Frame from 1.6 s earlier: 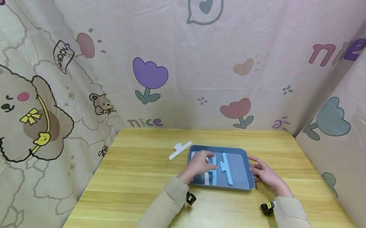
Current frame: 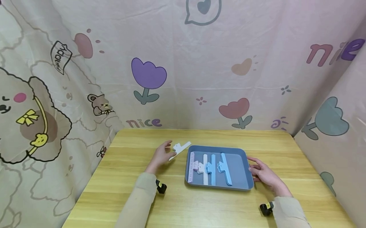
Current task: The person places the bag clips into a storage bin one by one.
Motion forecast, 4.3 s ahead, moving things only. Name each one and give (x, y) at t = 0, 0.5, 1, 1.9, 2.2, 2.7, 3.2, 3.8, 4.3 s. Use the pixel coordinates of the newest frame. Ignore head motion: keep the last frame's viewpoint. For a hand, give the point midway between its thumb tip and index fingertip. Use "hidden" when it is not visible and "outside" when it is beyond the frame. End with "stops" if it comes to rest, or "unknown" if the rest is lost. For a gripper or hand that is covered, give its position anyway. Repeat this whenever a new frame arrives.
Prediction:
left hand: (170, 148) (172, 148) (175, 151) (176, 154) (177, 155) (176, 155) (173, 155) stops

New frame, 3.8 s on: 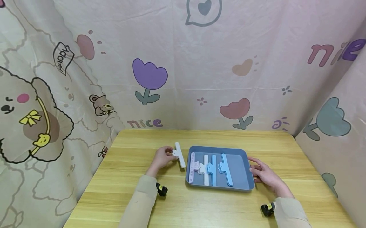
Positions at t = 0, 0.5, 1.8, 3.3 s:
white bag clip: (180, 155) (181, 153) (211, 159) (229, 169)
left hand: (171, 155) (173, 154) (204, 159) (224, 168)

